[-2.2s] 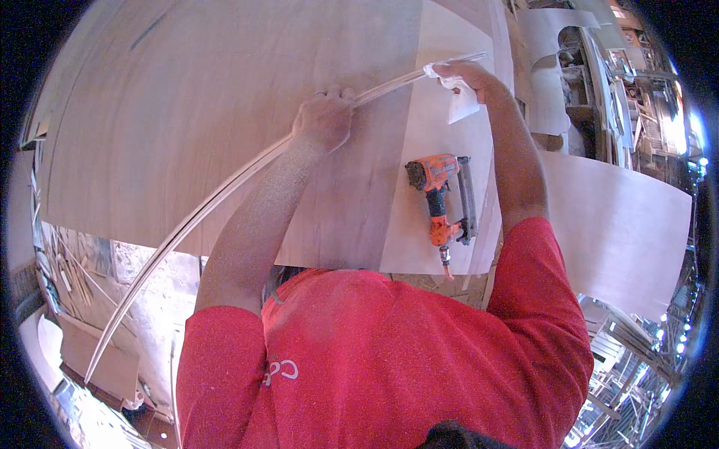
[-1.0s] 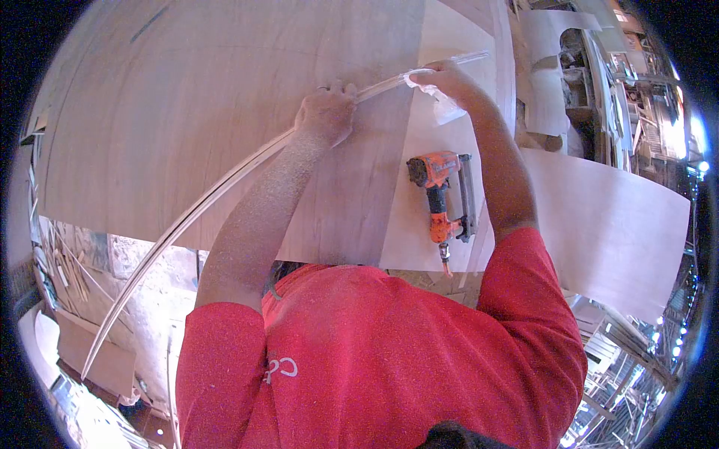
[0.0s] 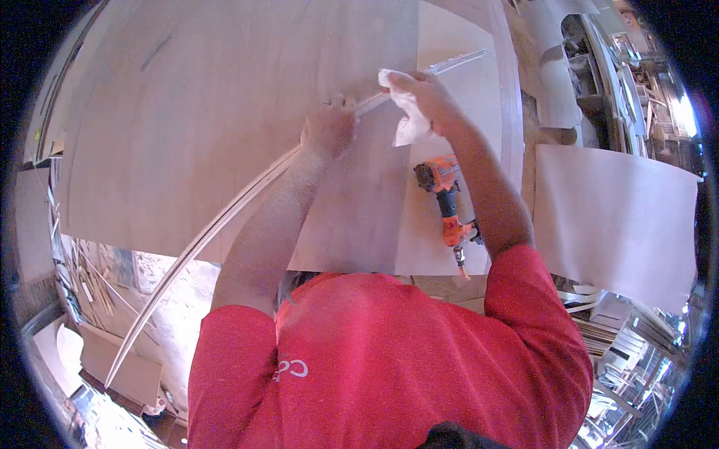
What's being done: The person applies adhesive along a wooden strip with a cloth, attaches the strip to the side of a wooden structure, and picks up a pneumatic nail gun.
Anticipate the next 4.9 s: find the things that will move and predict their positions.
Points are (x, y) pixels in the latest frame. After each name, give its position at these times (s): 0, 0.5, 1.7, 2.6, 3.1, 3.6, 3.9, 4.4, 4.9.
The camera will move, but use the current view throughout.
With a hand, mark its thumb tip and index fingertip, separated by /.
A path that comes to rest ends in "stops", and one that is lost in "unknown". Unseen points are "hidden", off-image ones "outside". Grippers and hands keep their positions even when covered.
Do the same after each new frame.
bundle of long thin wooden strips: (285, 161) (282, 162) (238, 202) stops
white cloth: (407, 110) (386, 127) (421, 118) (402, 125) (406, 120) (421, 103) (415, 96) (364, 120) (347, 132)
left hand: (355, 120)/(346, 107) (351, 118)/(349, 109) (288, 160)/(285, 155) (293, 160)/(288, 154) (292, 161)/(286, 149) (293, 160)/(286, 153) (294, 159)/(288, 152) (300, 162)/(289, 150) (293, 159)/(288, 150)
right hand: (389, 74)/(385, 87) (383, 95)/(382, 99) (392, 89)/(401, 90) (368, 106)/(377, 98) (373, 104)/(381, 95) (402, 92)/(408, 82) (403, 89)/(410, 82) (350, 115)/(356, 106) (336, 128)/(342, 121)

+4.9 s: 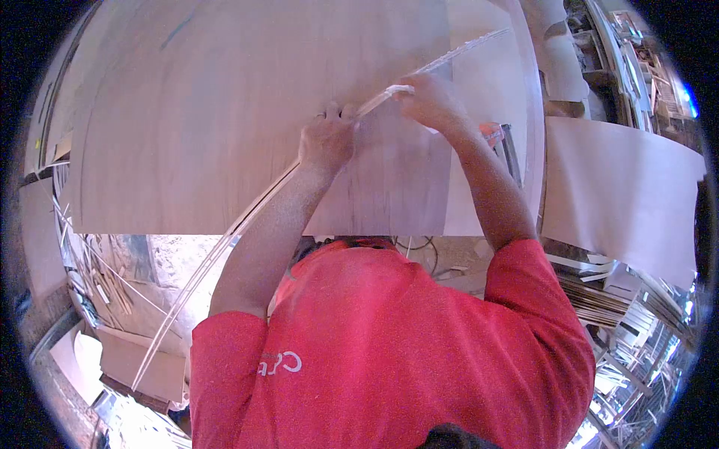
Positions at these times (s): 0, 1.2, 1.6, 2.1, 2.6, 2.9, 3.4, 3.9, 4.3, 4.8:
bundle of long thin wooden strips: (292, 169) (323, 145) (305, 156) (278, 178) (322, 145) (319, 150) stops
white cloth: (407, 99) (400, 120) (394, 114) (400, 109) (489, 88) (457, 81) (439, 76) (421, 84) (448, 94) (442, 97)
left hand: (351, 125)/(346, 115) (354, 128)/(350, 110) (338, 150)/(321, 127) (292, 177)/(285, 167) (346, 138)/(337, 122) (342, 138)/(337, 128) (338, 136)/(336, 130) (346, 138)/(339, 124) (341, 137)/(336, 129) (335, 138)/(334, 129)
right hand: (398, 94)/(399, 89) (400, 131)/(377, 93) (396, 125)/(380, 99) (401, 124)/(387, 95) (471, 77)/(472, 77) (442, 73)/(444, 65) (438, 77)/(437, 72) (420, 86)/(417, 82) (429, 88)/(429, 81) (420, 83)/(424, 78)

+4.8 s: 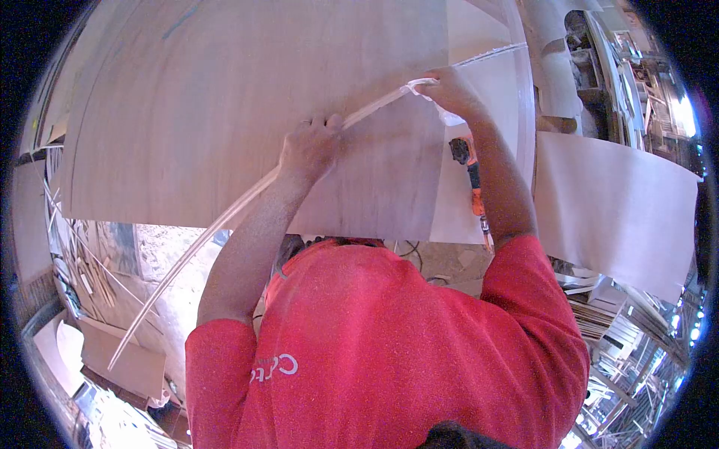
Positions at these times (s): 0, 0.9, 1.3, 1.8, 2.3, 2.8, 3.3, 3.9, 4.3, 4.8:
bundle of long thin wooden strips: (309, 149) (310, 146) (310, 145) (312, 146) (311, 146) (311, 146) (310, 146) (269, 176) (270, 173) (316, 125)
white cloth: (436, 103) (402, 115) (402, 104) (440, 94) (443, 78) (403, 95) (381, 103) (381, 118) (411, 152) (414, 168)
left hand: (329, 137)/(328, 128) (336, 137)/(332, 127) (334, 135)/(331, 124) (334, 134)/(331, 125) (335, 135)/(331, 125) (335, 136)/(330, 126) (333, 134)/(327, 125) (261, 190)/(251, 164) (260, 189)/(256, 176) (301, 144)/(296, 134)
right hand: (416, 88)/(420, 84) (381, 106)/(391, 95) (391, 104)/(397, 96) (425, 85)/(425, 80) (446, 77)/(441, 72) (408, 94)/(405, 88) (380, 103)/(377, 97) (373, 108)/(375, 102) (413, 115)/(417, 114) (432, 142)/(425, 133)

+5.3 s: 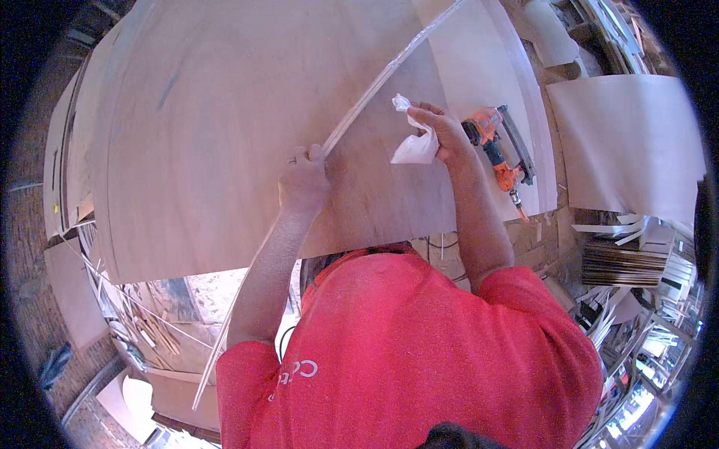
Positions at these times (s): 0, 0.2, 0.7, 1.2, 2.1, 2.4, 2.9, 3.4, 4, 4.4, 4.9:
bundle of long thin wooden strips: (328, 147) (328, 147) (327, 146) (327, 146) (326, 147) (327, 146) (328, 145) (326, 147) (326, 145) (322, 153) (317, 161)
white cloth: (417, 137) (414, 122) (411, 112) (416, 101) (415, 99) (415, 96) (399, 117) (384, 138) (418, 92) (416, 118) (397, 133)
left hand: (320, 164)/(313, 158) (316, 165)/(311, 159) (316, 165)/(312, 157) (316, 167)/(313, 157) (316, 168)/(313, 158) (316, 166)/(313, 157) (317, 167)/(314, 158) (316, 165)/(314, 156) (316, 168)/(313, 152) (312, 176)/(302, 160) (304, 198)/(291, 183)
right hand: (416, 105)/(409, 104) (407, 97)/(404, 90) (404, 84)/(396, 82) (392, 79)/(397, 75) (384, 85)/(388, 82) (382, 80)/(386, 76) (364, 102)/(371, 98) (350, 125)/(355, 119) (394, 70)/(401, 72) (396, 86)/(397, 87) (370, 109)/(372, 105)

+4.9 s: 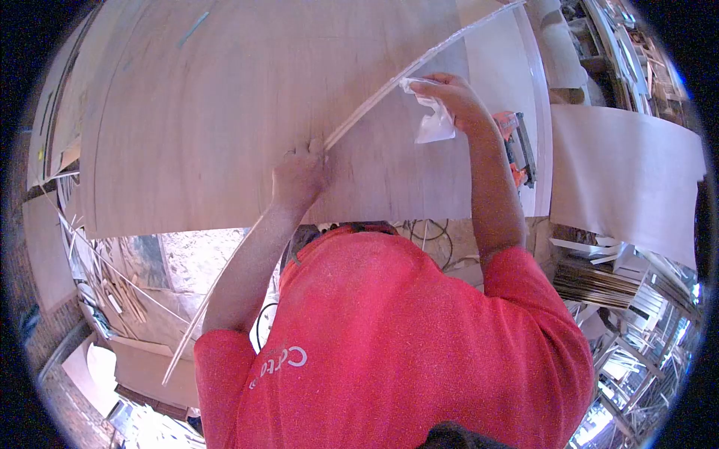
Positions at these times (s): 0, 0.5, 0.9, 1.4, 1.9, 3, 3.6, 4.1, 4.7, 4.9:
bundle of long thin wooden strips: (346, 126) (351, 119) (352, 119) (351, 119) (350, 119) (350, 118) (343, 127) (333, 133) (345, 117) (344, 118)
white cloth: (433, 114) (431, 101) (425, 101) (435, 95) (415, 108) (416, 103) (428, 112) (408, 119) (408, 102) (412, 101)
left hand: (325, 160)/(314, 143) (338, 136)/(334, 130) (338, 137)/(335, 130) (337, 136)/(332, 127) (341, 134)/(334, 124) (339, 137)/(333, 123) (315, 174)/(296, 145) (292, 177)/(287, 172) (321, 146)/(312, 139) (321, 147)/(313, 141)
right hand: (415, 86)/(412, 83) (404, 82)/(405, 75) (396, 85)/(397, 78) (407, 77)/(411, 72) (390, 94)/(391, 87) (390, 84)/(393, 77) (404, 89)/(407, 86) (379, 99)/(383, 95) (382, 86)/(388, 79) (384, 85)/(388, 77)

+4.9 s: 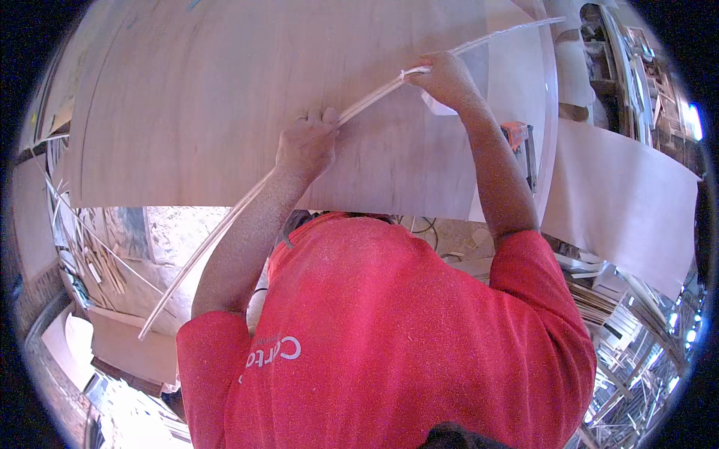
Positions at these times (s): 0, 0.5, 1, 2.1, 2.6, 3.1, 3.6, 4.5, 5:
white cloth: (433, 99) (451, 92) (433, 104) (413, 109) (418, 105) (417, 111) (424, 106) (408, 108) (479, 125)
right hand: (407, 78)/(411, 71) (427, 69)/(432, 62) (408, 85)/(412, 77) (386, 91)/(390, 84) (393, 84)/(397, 74) (393, 91)/(400, 83) (398, 88)/(403, 76) (385, 86)/(388, 79) (484, 92)/(477, 85)

